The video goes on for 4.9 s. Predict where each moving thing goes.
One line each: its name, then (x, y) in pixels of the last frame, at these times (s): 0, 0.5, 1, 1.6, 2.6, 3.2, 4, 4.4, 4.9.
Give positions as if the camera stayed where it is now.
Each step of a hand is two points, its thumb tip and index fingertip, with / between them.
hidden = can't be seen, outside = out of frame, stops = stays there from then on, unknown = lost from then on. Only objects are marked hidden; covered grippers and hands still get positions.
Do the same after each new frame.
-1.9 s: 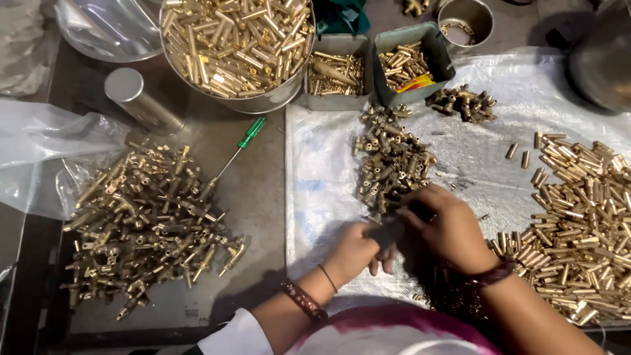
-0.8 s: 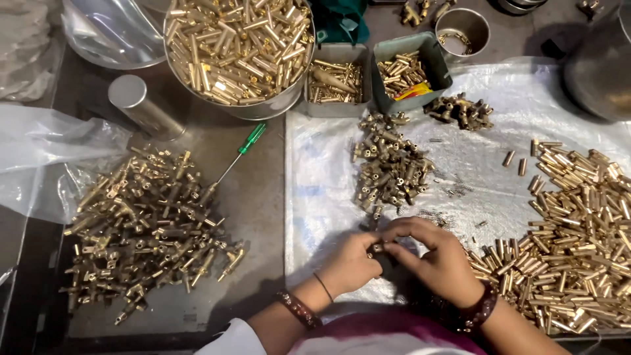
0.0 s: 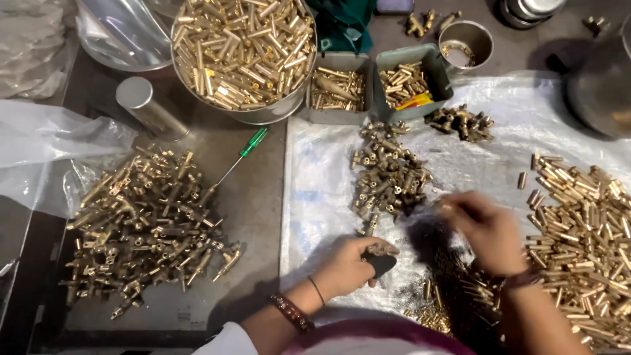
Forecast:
brass valve body: (378, 250) (380, 251) (364, 265) (361, 262) (359, 264) (367, 259) (362, 266) (357, 257) (352, 245)
left hand: (377, 267)/(396, 253) (380, 267)/(386, 263) (379, 241)/(384, 258) (375, 240)/(379, 261) (367, 239)/(377, 247) (377, 232)/(385, 251) (377, 248)/(381, 265) (384, 244)/(390, 250) (355, 226)/(365, 243)
right hand: (443, 213)/(443, 204) (394, 245)/(384, 239) (476, 217)/(477, 207) (473, 253)/(470, 243) (377, 263)/(381, 255) (394, 262)/(392, 250) (378, 262)/(376, 249) (439, 242)/(440, 231) (383, 270)/(378, 254)

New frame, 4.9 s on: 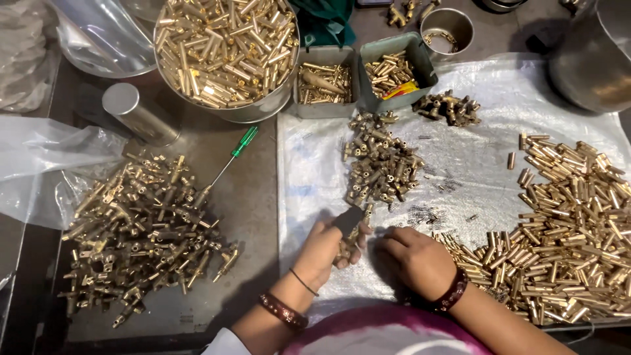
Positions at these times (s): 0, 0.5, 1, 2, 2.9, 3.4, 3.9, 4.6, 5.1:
brass valve body: (353, 237) (363, 244) (361, 252) (381, 242) (410, 141) stops
left hand: (355, 217)/(366, 233) (361, 220)/(377, 244) (364, 227)/(378, 238) (368, 227)/(388, 240) (369, 245)/(381, 239) (380, 259)/(391, 252) (385, 263)/(393, 259) (384, 247)/(392, 250) (379, 252)/(391, 244)
right hand: (385, 259)/(380, 244) (393, 243)/(388, 232) (378, 247)/(377, 236) (403, 227)/(404, 219) (423, 157)/(422, 146) (444, 164)/(446, 157) (440, 167)/(440, 163) (461, 173)/(469, 161) (405, 225)/(403, 213)

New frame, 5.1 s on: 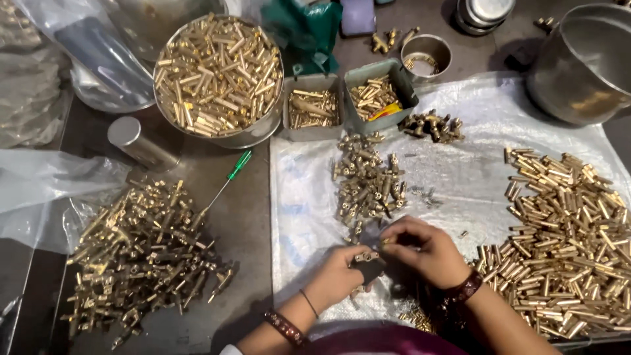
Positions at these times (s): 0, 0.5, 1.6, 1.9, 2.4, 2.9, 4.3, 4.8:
brass valve body: (366, 256) (366, 266) (353, 261) (352, 259) (355, 264) (353, 265) (356, 267) (395, 189)
left hand: (372, 272)/(383, 264) (376, 278)/(382, 273) (356, 240)/(365, 264) (353, 236)/(363, 258) (354, 237)/(367, 260) (352, 239)/(366, 250) (360, 243)/(366, 257) (364, 248)/(375, 265)
right hand: (395, 244)/(392, 233) (379, 258)/(375, 248) (439, 253)/(433, 241) (442, 252)/(434, 241) (405, 239)/(401, 227) (371, 268)/(370, 258) (367, 267)/(370, 259) (390, 211)/(391, 195)

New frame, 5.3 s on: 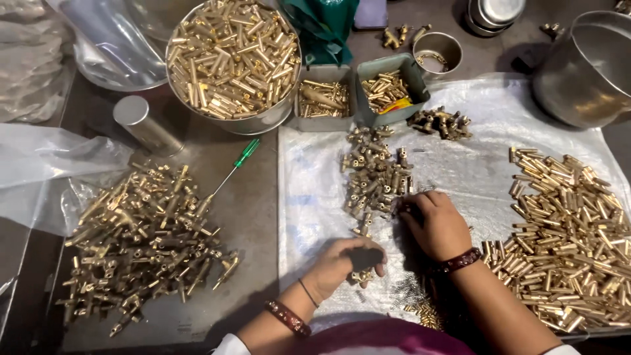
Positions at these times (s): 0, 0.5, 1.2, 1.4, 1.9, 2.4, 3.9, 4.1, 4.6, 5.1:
brass valve body: (362, 270) (363, 242) (370, 246) (370, 246) (371, 244) (373, 246) (374, 240) (384, 245) (374, 249) (376, 251)
left hand: (375, 253)/(384, 257) (375, 249)/(386, 246) (382, 254)/(391, 250) (382, 256)/(390, 254) (382, 255)/(392, 252) (381, 258)/(392, 255) (380, 251)/(387, 242) (382, 255)/(391, 250) (378, 260)/(386, 249) (381, 263)/(386, 252)
right hand: (407, 214)/(408, 201) (408, 220)/(411, 197) (415, 241)/(412, 228) (413, 241)/(409, 226) (413, 240)/(410, 228) (409, 241)/(408, 228) (409, 244)/(401, 229) (406, 246)/(401, 231) (404, 249)/(404, 237) (404, 251)/(402, 239)

